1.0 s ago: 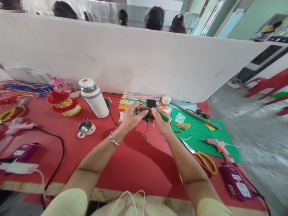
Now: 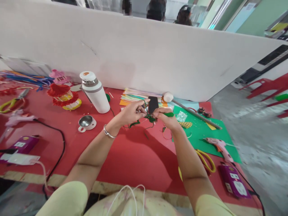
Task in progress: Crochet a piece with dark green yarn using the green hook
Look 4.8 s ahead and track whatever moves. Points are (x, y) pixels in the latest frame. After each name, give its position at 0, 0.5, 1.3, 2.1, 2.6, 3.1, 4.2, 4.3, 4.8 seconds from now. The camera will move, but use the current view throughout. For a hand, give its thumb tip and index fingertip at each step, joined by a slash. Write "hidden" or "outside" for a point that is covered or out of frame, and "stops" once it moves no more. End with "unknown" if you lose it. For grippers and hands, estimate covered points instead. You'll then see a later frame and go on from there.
green crochet hook: (163, 115) (155, 119) (162, 114) (162, 113) (163, 114) (166, 118) (159, 116) (162, 116) (161, 111)
dark green yarn crochet piece: (148, 118) (145, 114) (148, 120) (147, 116) (141, 119) (140, 122) (149, 105) (151, 105) (151, 116)
left hand: (145, 116)/(151, 101) (150, 109)/(148, 97) (150, 113)/(153, 108) (151, 108)/(151, 103) (146, 113)/(151, 106) (143, 119)/(150, 116) (151, 111)/(152, 99) (154, 111)/(154, 100) (150, 114)/(152, 108)
right hand: (153, 114)/(153, 119) (149, 114)/(148, 113) (157, 110)/(153, 116) (157, 111)/(152, 114) (157, 115)/(151, 115) (158, 118)/(154, 123) (154, 111)/(152, 111) (156, 111)/(154, 111) (161, 107)/(158, 115)

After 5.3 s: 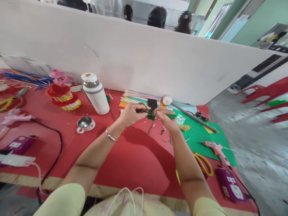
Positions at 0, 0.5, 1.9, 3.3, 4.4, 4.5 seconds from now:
green crochet hook: (165, 116) (159, 120) (152, 123) (160, 126) (157, 122) (158, 122)
dark green yarn crochet piece: (150, 115) (146, 115) (143, 109) (140, 127) (141, 121) (140, 122)
left hand: (148, 114)/(151, 111) (147, 110)/(148, 110) (143, 108)/(144, 107) (140, 120)/(143, 117) (145, 112)/(146, 104) (144, 113)/(146, 105)
right hand: (157, 113)/(155, 119) (153, 116)/(150, 116) (146, 117)/(144, 112) (153, 123)/(145, 127) (156, 121)/(146, 118) (155, 124)/(146, 120)

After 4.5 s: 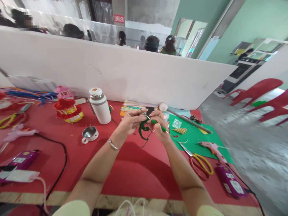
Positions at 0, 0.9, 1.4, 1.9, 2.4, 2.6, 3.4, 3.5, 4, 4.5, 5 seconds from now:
green crochet hook: (158, 124) (158, 128) (156, 123) (156, 125) (158, 124) (158, 126) (159, 122) (158, 124) (158, 121) (159, 118) (159, 118)
dark green yarn crochet piece: (143, 126) (136, 128) (144, 128) (145, 124) (141, 125) (139, 126) (145, 121) (147, 118) (146, 118) stops
left hand: (146, 118)/(147, 111) (141, 120)/(143, 116) (145, 120)/(148, 117) (147, 118)/(147, 113) (144, 118)/(146, 114) (142, 120)/(146, 115) (145, 117)/(146, 114) (145, 116)/(146, 114) (146, 116)/(147, 111) stops
right hand: (157, 125)/(148, 124) (151, 128)/(147, 123) (155, 119)/(147, 124) (152, 125)/(148, 121) (152, 127)/(150, 120) (152, 127)/(149, 121) (153, 117)/(147, 121) (153, 118)/(148, 120) (157, 114)/(150, 121) (161, 110)/(154, 115) (160, 112)/(154, 114)

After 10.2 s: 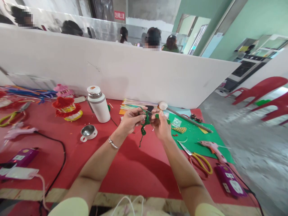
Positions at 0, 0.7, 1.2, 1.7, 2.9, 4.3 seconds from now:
right hand: (160, 110)/(154, 112) (160, 112)/(155, 115) (158, 113)/(151, 115) (156, 115)/(150, 120) (156, 115)/(150, 120) (154, 113)/(151, 119)

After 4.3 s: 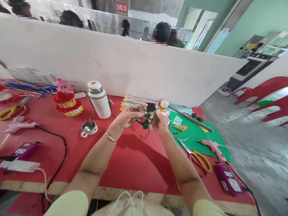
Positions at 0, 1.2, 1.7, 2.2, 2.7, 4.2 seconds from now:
green crochet hook: (156, 116) (157, 117) (157, 114) (155, 113) (156, 116) (153, 124)
right hand: (156, 110)/(152, 117) (155, 112)/(150, 119) (147, 120)/(147, 117) (149, 118)/(147, 118) (154, 111)/(151, 117) (147, 121)/(145, 117)

